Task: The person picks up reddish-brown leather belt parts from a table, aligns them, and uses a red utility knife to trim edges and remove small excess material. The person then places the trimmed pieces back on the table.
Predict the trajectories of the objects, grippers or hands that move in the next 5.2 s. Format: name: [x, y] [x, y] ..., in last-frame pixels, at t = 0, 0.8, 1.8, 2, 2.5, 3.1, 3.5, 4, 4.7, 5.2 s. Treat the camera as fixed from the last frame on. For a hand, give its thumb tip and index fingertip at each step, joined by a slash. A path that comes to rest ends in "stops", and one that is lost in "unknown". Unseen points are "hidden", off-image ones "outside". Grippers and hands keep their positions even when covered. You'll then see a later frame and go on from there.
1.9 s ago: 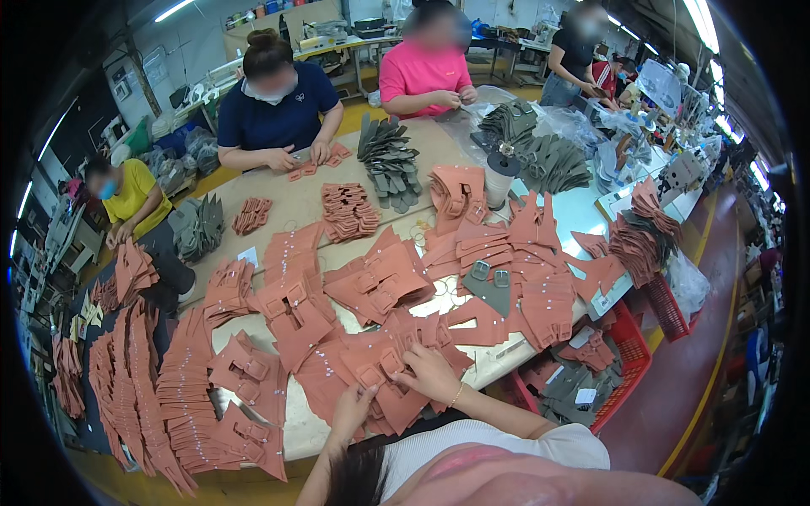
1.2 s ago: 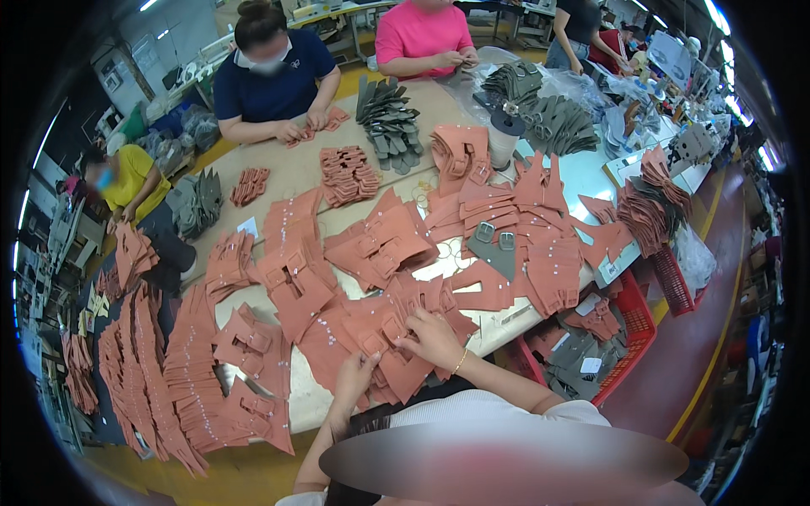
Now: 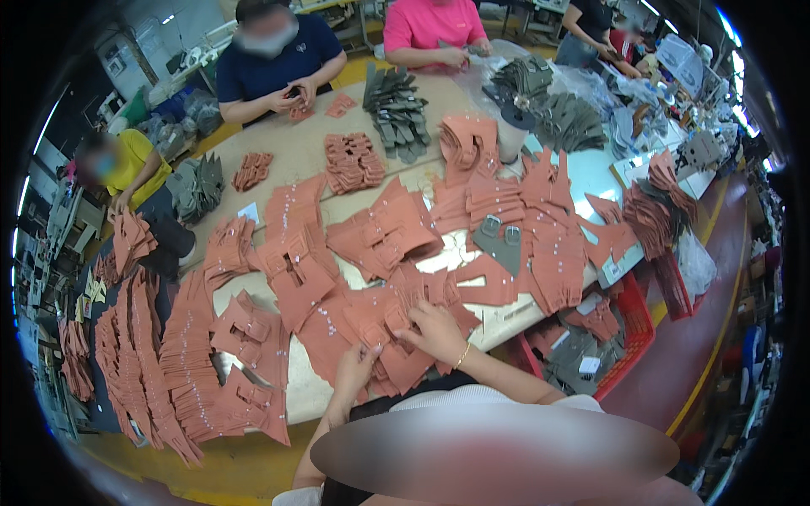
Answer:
reddish-brown leather piece with two buckles: [386, 331] [373, 338] [397, 336] [404, 332] [472, 300] [405, 335] [402, 325] [391, 336] [358, 367] [426, 289]
reddish-brown leather piece with two buckles: hidden hidden [353, 329] [359, 331] [402, 336] [392, 360] [361, 336] [355, 343] [373, 327] [350, 340]
left hand: [379, 346]/[370, 360] [367, 360]/[369, 358] [385, 369]/[385, 358] [385, 368]/[387, 359] [385, 357]/[386, 347] [376, 341]/[384, 326] [382, 334]/[381, 321] [381, 347]/[385, 344] [364, 370]/[366, 341] [306, 335]/[354, 317]
right hand: [398, 336]/[417, 324] [396, 365]/[391, 358] [420, 328]/[421, 316] [429, 325]/[421, 316] [498, 301]/[492, 287] [428, 322]/[424, 315] [429, 316]/[424, 310] [420, 330]/[421, 328] [415, 379]/[400, 377] [451, 297]/[453, 271]

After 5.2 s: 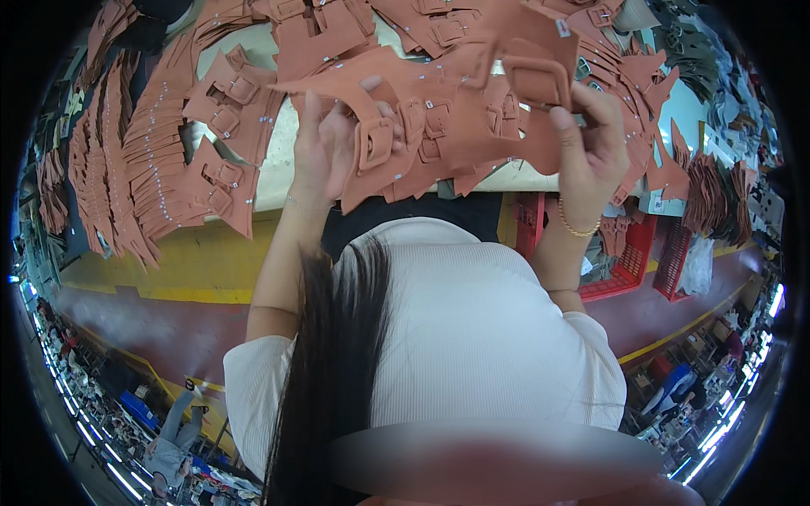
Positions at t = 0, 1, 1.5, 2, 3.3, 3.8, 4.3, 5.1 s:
reddish-brown leather piece with two buckles: [516, 82] [344, 18] [312, 13] [313, 20] stops
reddish-brown leather piece with two buckles: [364, 114] [319, 110] hidden hidden hidden hidden hidden hidden
reddish-brown leather piece with two buckles: [428, 133] [428, 133] [428, 133] [418, 121] [477, 67] [583, 94] [529, 106] [411, 123]
reddish-brown leather piece with two buckles: hidden hidden hidden hidden [424, 130] [424, 130] [411, 124] [388, 150]
left hand: [304, 93]/[381, 85] [326, 30]/[349, 24] [272, 18]/[252, 13] [370, 142]/[368, 135] [370, 142]/[373, 131] [361, 127]/[363, 126] [385, 131]/[382, 130] [364, 108]/[384, 107]
right hand: [549, 112]/[568, 83] [497, 111]/[496, 97] [494, 133]/[495, 121] [432, 133]/[454, 90] [507, 115]/[522, 58] [603, 113]/[627, 90] [562, 106]/[572, 77] [439, 110]/[441, 87]

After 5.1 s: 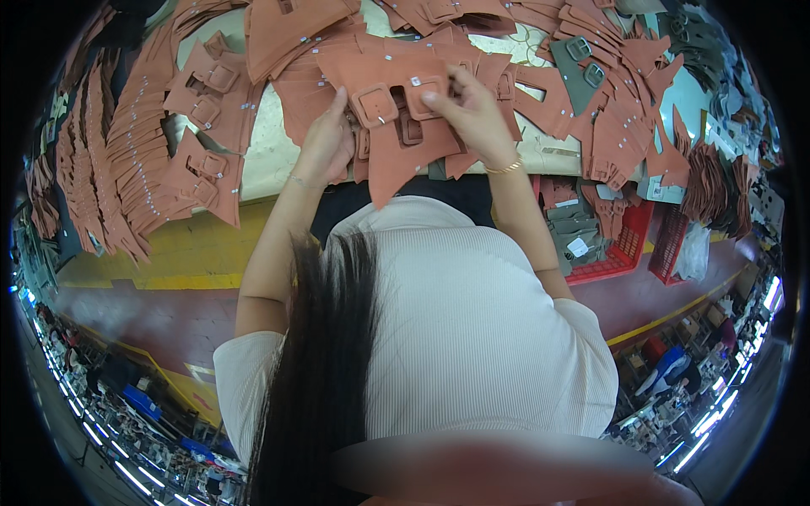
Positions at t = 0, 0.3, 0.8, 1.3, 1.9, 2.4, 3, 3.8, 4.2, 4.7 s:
reddish-brown leather piece with two buckles: [399, 105] [392, 111] [352, 133] [329, 148] [323, 156] [380, 104] outside [302, 10] stops
reddish-brown leather piece with two buckles: [367, 145] [359, 148] [711, 35] [468, 70] [454, 57] [253, 128] [236, 34] hidden hidden hidden
reddish-brown leather piece with two buckles: [456, 80] [456, 80] [456, 80] [456, 80] [456, 80] [456, 80] [456, 80] [414, 98] stops
left hand: [349, 90]/[370, 88] [368, 108]/[376, 92] [317, 129]/[380, 90] [288, 118]/[333, 93] [291, 120]/[338, 94] [335, 121]/[373, 81] outside [373, 119]/[378, 114] [376, 115]/[379, 114] [388, 106]/[388, 96]
right hand: [428, 91]/[431, 66] [422, 116]/[421, 81] [425, 205]/[402, 180] [407, 300]/[376, 241] [415, 270]/[399, 227] [484, 121]/[488, 100] [480, 122]/[480, 103] [439, 114]/[463, 103] [435, 123]/[452, 112] [447, 120]/[470, 102]

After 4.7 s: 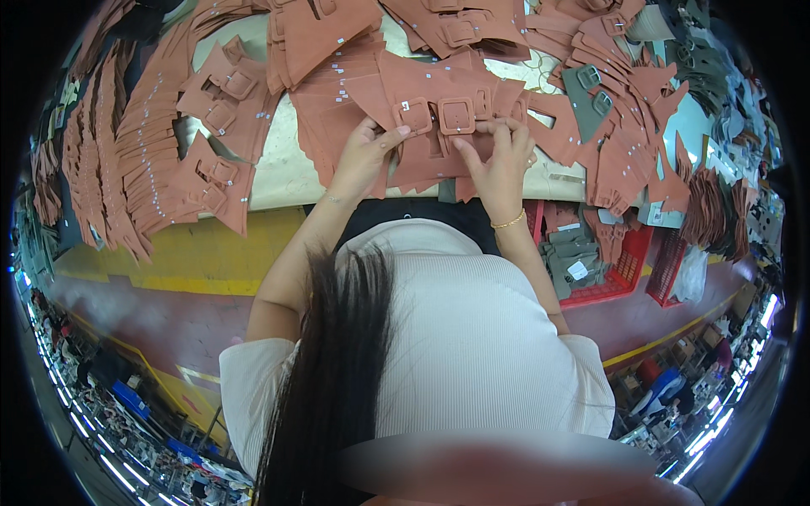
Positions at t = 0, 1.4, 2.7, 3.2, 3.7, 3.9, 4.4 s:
reddish-brown leather piece with two buckles: [434, 121] [408, 119] [227, 103] [226, 97] stops
reddish-brown leather piece with two buckles: hidden hidden [451, 113] [463, 113] [470, 113] [496, 115] [573, 129]
reddish-brown leather piece with two buckles: hidden hidden [405, 114] [412, 117] [419, 122] [433, 112] [453, 117]
left hand: [404, 127]/[404, 116] [335, 90]/[400, 87] [228, 91]/[213, 94] [408, 125]/[410, 123] [415, 111]/[414, 115] [421, 98]/[421, 103] [407, 80]/[417, 80]
right hand: [460, 144]/[484, 128] [456, 124]/[471, 114] [477, 123]/[502, 109] [482, 129]/[505, 121] [489, 130]/[508, 124] [513, 130]/[532, 126] [588, 155]/[615, 148]

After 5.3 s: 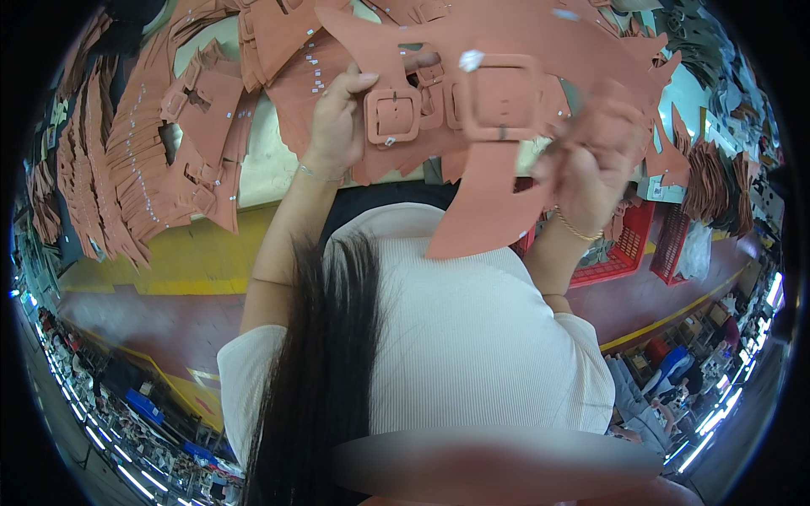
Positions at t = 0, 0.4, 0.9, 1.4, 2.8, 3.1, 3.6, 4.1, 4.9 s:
reddish-brown leather piece with two buckles: [538, 108] [479, 105] [474, 102] [473, 103] [556, 92] [460, 75] [446, 80] [173, 209] [207, 176]
reddish-brown leather piece with two buckles: [418, 95] [388, 103] [387, 102] [386, 103] [419, 99] [388, 132] [404, 183] hidden hidden
left hand: [369, 75]/[394, 52] [359, 93]/[388, 62] [355, 75]/[397, 64] [355, 76]/[398, 68] [338, 57]/[426, 49] [351, 64]/[403, 47] [446, 127]/[425, 65] [157, 211]/[152, 193] [197, 192]/[188, 193]
right hand: [571, 157]/[599, 112] [509, 126]/[526, 97] [507, 122]/[516, 96] [507, 118]/[516, 94] [620, 114]/[604, 91] [520, 72]/[508, 57] [482, 76]/[480, 63] [454, 87]/[451, 75] [482, 97]/[480, 81]

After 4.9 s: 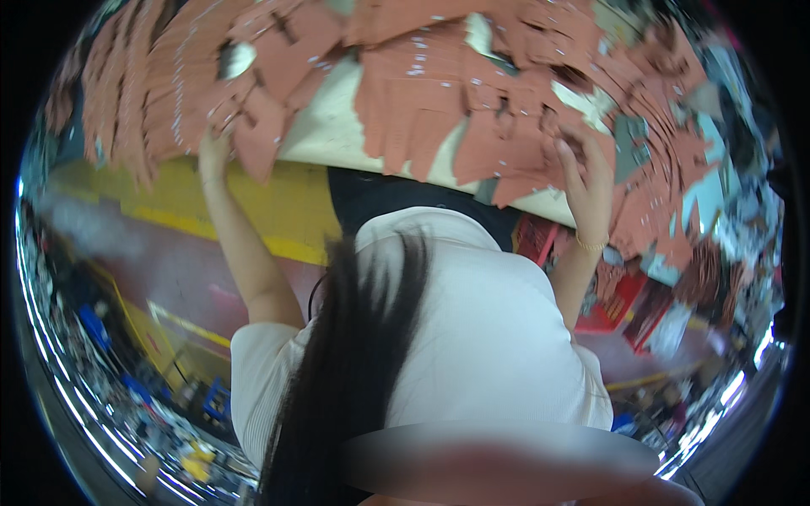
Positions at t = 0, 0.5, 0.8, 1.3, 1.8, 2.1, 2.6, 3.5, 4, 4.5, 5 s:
reddish-brown leather piece with two buckles: [506, 120] [499, 107] [500, 108] [528, 121] [536, 126] [633, 171] [521, 131] [507, 135] [499, 115] [495, 114] [494, 120]
reddish-brown leather piece with two buckles: hidden hidden hidden [475, 123] [477, 125] [493, 129] [476, 75] [537, 110] hidden hidden hidden
left hand: [230, 126]/[219, 124] [429, 104]/[429, 104] [464, 99]/[473, 107] [472, 95]/[479, 102] [491, 99]/[494, 98] [476, 86]/[501, 103] [467, 77]/[512, 93] [456, 69]/[519, 104] [462, 68]/[504, 82] [462, 75]/[504, 90] [461, 96]/[492, 88]
right hand: [563, 145]/[564, 131] [518, 122]/[548, 106] [508, 123]/[532, 106] [561, 133]/[560, 129] [562, 139]/[568, 135] [636, 188]/[646, 183] [557, 152]/[564, 141] [542, 179]/[537, 162] [556, 160]/[563, 133] [592, 136]/[552, 119] [615, 159]/[586, 155]

